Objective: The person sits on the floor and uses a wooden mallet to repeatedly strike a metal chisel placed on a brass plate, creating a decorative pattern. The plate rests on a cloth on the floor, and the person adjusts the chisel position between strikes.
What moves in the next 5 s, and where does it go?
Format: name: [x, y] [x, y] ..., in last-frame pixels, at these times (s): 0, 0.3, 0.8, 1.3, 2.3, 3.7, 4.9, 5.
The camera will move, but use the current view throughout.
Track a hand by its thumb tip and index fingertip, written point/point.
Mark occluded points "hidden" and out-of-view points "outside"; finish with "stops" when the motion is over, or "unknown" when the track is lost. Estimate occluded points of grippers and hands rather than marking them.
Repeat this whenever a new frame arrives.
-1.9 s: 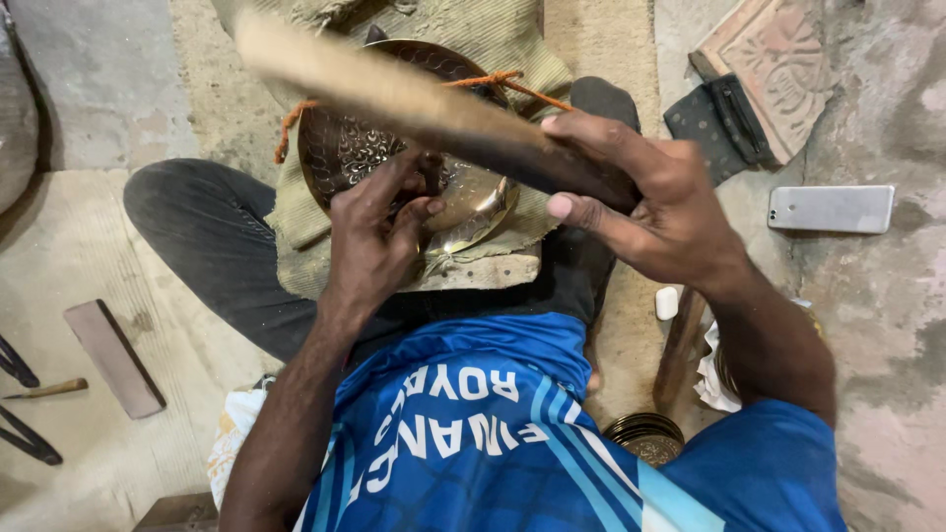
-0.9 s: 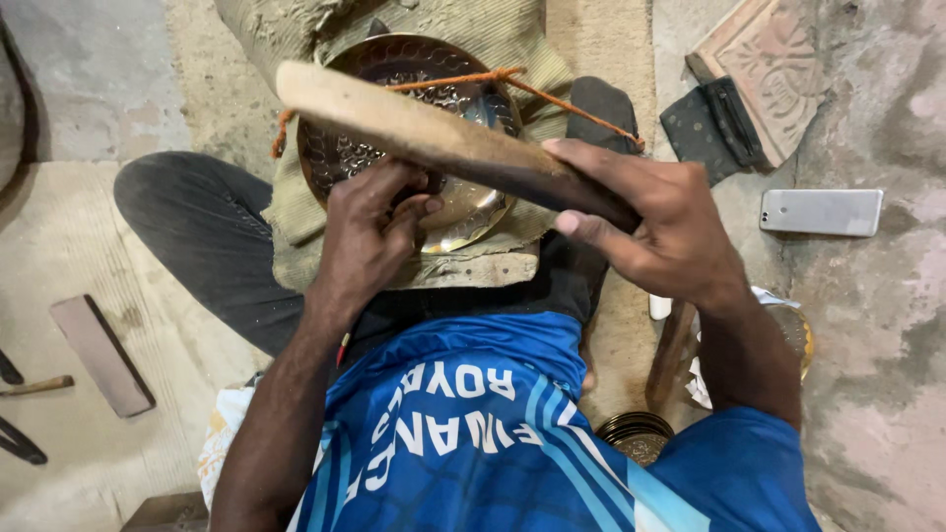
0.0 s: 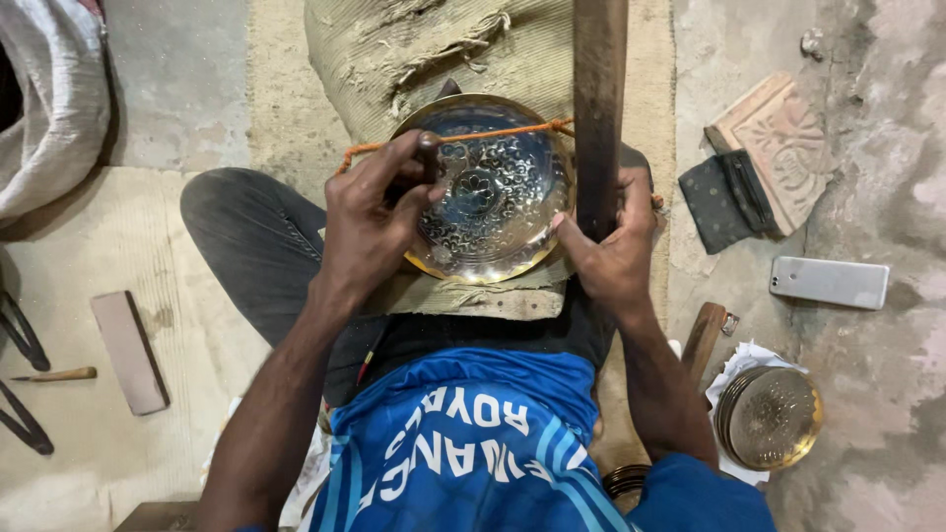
wooden mallet stick: [599, 103] [596, 112] [581, 101] [498, 136] [489, 86] [518, 120] [504, 113] [484, 109]
metal chisel: [427, 160] [430, 151] [457, 188] [471, 202] [461, 185] [480, 183] [454, 179] [458, 176]
engraved brass plate: [480, 189] [484, 194] [498, 145] stops
left hand: [431, 185]/[429, 129] [435, 183]/[429, 116] [474, 220]/[472, 166] [479, 231]/[471, 177] [469, 218]/[462, 175] [480, 213]/[481, 165] [470, 204]/[459, 166] [470, 201]/[460, 161]
right hand: [555, 212]/[593, 188] [553, 232]/[590, 204] [594, 219]/[627, 169] [599, 236]/[610, 149] [587, 208]/[585, 129] [602, 225]/[603, 153] [585, 199]/[601, 119] [575, 196]/[583, 118]

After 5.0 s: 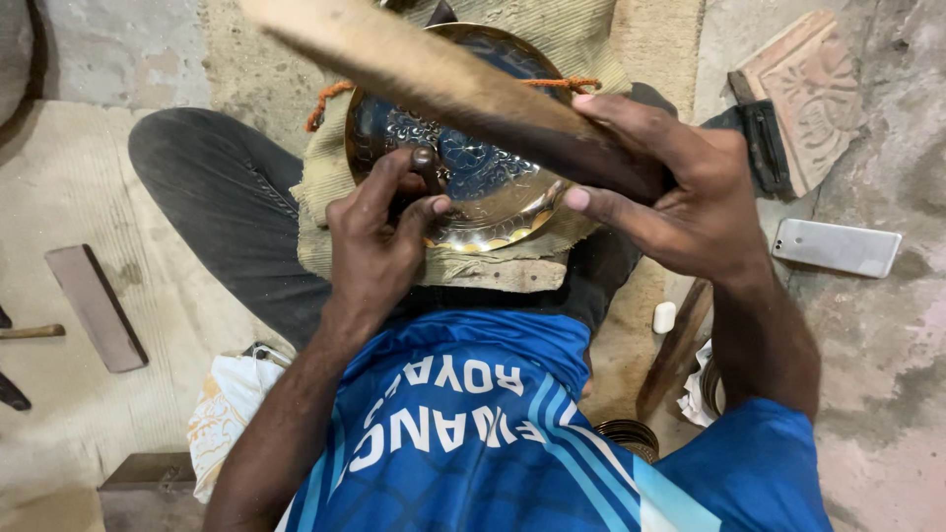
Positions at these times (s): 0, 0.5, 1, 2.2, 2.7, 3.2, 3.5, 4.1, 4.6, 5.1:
wooden mallet stick: [455, 89] [455, 76] [469, 115] [524, 107] [502, 125] [490, 147] [499, 197] [547, 125] [513, 131] [528, 142]
metal chisel: [426, 167] [432, 170] [448, 172] [457, 176] [460, 176] [463, 185] [462, 178] [460, 160] [499, 168] [504, 168]
left hand: [442, 197]/[428, 148] [443, 198]/[434, 155] [462, 207]/[447, 162] [462, 206]/[454, 158] [463, 205]/[462, 176] [454, 211]/[461, 175] [448, 218]/[461, 195] [472, 187]/[472, 153] [490, 173]/[505, 156] [495, 168]/[511, 153]
right hand: [571, 206]/[587, 107] [554, 172]/[557, 88] [574, 194]/[568, 109] [589, 208]/[595, 141] [591, 224]/[599, 138] [603, 244]/[599, 178] [611, 272]/[616, 201] [601, 235]/[657, 170] [593, 229]/[636, 163] [618, 234]/[654, 176]

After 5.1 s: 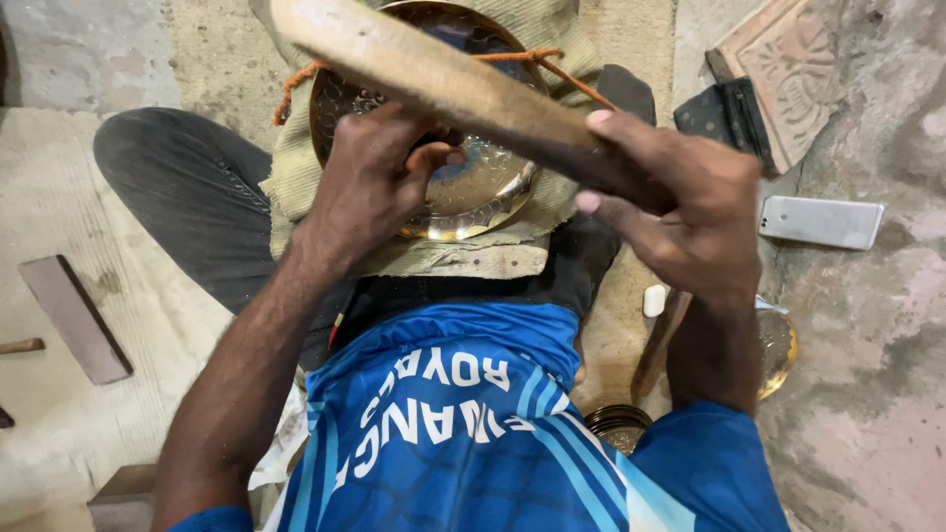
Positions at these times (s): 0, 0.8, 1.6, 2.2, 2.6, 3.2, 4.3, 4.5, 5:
wooden mallet stick: [466, 98] [579, 81] [618, 71] [595, 76] [487, 95] [471, 89] [475, 58] [456, 75] [473, 70]
metal chisel: [451, 137] [461, 124] [460, 122] [460, 121] [451, 135] [438, 137] [439, 125] [437, 135] [426, 131]
left hand: [442, 138]/[457, 119] [441, 144]/[462, 96] [440, 146]/[463, 93] [440, 142]/[462, 108] [434, 147]/[460, 112] [424, 145]/[444, 117] [413, 152]/[434, 123] [414, 153]/[438, 129] [417, 149]/[429, 98]
right hand: [576, 201]/[608, 127] [597, 192]/[641, 94] [597, 179]/[646, 96] [586, 197]/[628, 104] [577, 212]/[600, 136] [584, 203]/[615, 112] [575, 191]/[594, 101] [571, 206]/[587, 121] [564, 200]/[604, 116]

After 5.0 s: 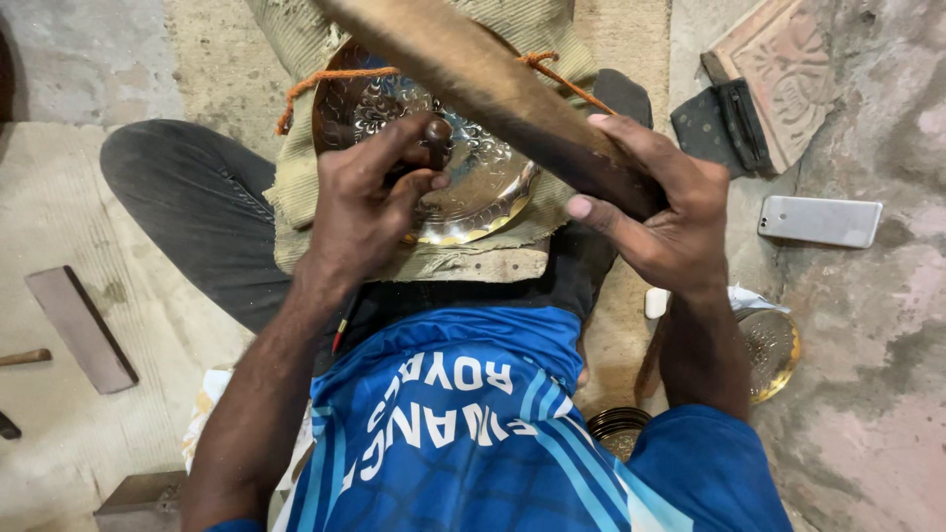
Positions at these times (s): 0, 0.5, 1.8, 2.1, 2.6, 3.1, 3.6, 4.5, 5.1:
wooden mallet stick: [485, 89] [550, 73] [542, 69] [514, 73] [477, 67] [469, 68] [464, 90] [520, 65] [579, 69]
metal chisel: [438, 145] [440, 143] [392, 108] [423, 137] [440, 131] stops
left hand: [429, 162]/[441, 114] [421, 162]/[436, 118] [392, 133]/[390, 76] [425, 161]/[431, 112] [430, 156]/[439, 101] [434, 149]/[444, 122] [435, 151]/[442, 128] [428, 154]/[438, 115] [428, 154]/[438, 106]
right hand: [573, 210]/[611, 131] [575, 168]/[595, 85] [523, 148]/[557, 135] [523, 166]/[555, 134] [559, 167]/[580, 80] [570, 161]/[580, 76] [568, 174]/[577, 95] [570, 164]/[581, 89] [579, 160]/[592, 88]

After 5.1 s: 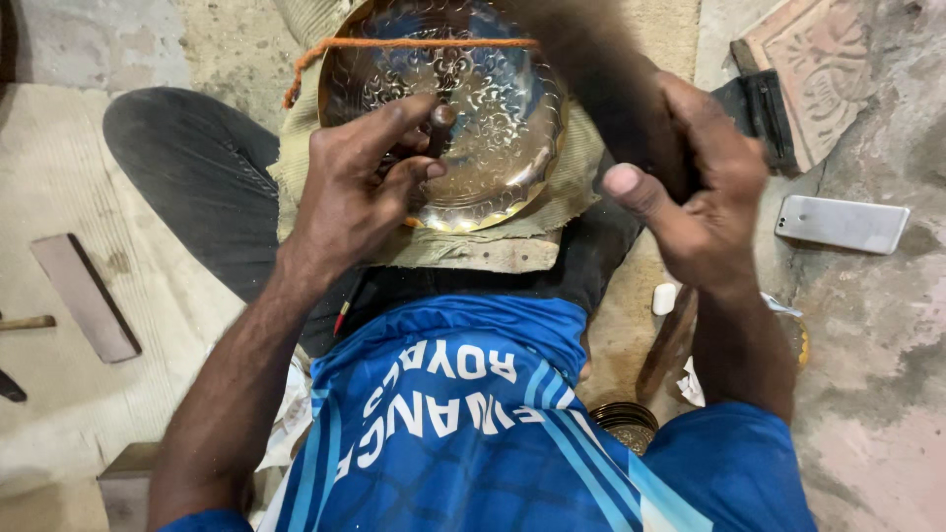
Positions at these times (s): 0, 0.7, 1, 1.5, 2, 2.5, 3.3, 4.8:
wooden mallet stick: [599, 74] [469, 96] [480, 83] [481, 86] [473, 89] [465, 88] [454, 107] [615, 81]
metal chisel: [439, 129] [438, 141] [441, 131] [441, 133] [439, 135] [439, 132] [436, 145] [468, 134]
left hand: [429, 154]/[442, 104] [432, 155]/[440, 124] [430, 151]/[438, 125] [432, 147]/[444, 118] [429, 147]/[448, 116] [432, 150]/[443, 118] [420, 144]/[435, 142] [447, 157]/[468, 111]
right hand: [592, 175]/[612, 95] [578, 204]/[594, 127] [586, 202]/[601, 118] [584, 203]/[601, 113] [584, 208]/[601, 115] [571, 197]/[588, 110] [566, 213]/[579, 136] [606, 184]/[651, 106]

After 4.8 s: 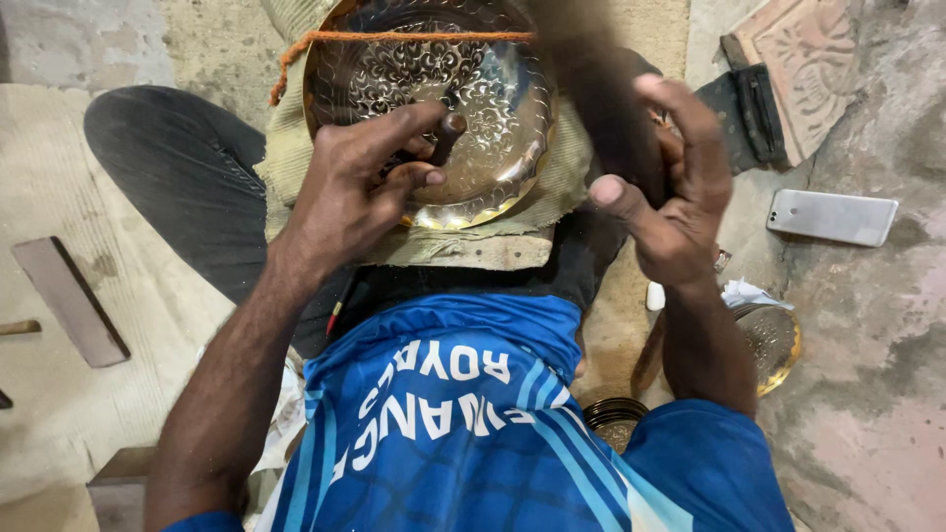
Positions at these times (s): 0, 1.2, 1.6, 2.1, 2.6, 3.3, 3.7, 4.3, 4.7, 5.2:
wooden mallet stick: [594, 81] [459, 126] [579, 61] [456, 69] [447, 87] [487, 76] [484, 63] [452, 102] [495, 42] [439, 83]
metal chisel: [446, 137] [435, 160] [436, 125] [432, 127] [431, 137] [432, 126] [435, 125] [435, 146] [429, 108] [428, 132]
left hand: [426, 161]/[445, 114] [423, 169]/[431, 157] [431, 152]/[436, 99] [434, 155]/[433, 106] [418, 152]/[425, 132] [422, 149]/[431, 97] [425, 155]/[428, 126] [424, 165]/[434, 134] [429, 136]/[429, 102] [413, 135]/[427, 110]
right hand: [588, 188]/[632, 107] [572, 232]/[590, 147] [605, 153]/[655, 55] [584, 159]/[582, 75] [570, 182]/[573, 89] [575, 168]/[598, 68] [570, 186]/[585, 99] [578, 202]/[589, 118] [590, 148]/[625, 50] [577, 135]/[582, 46]

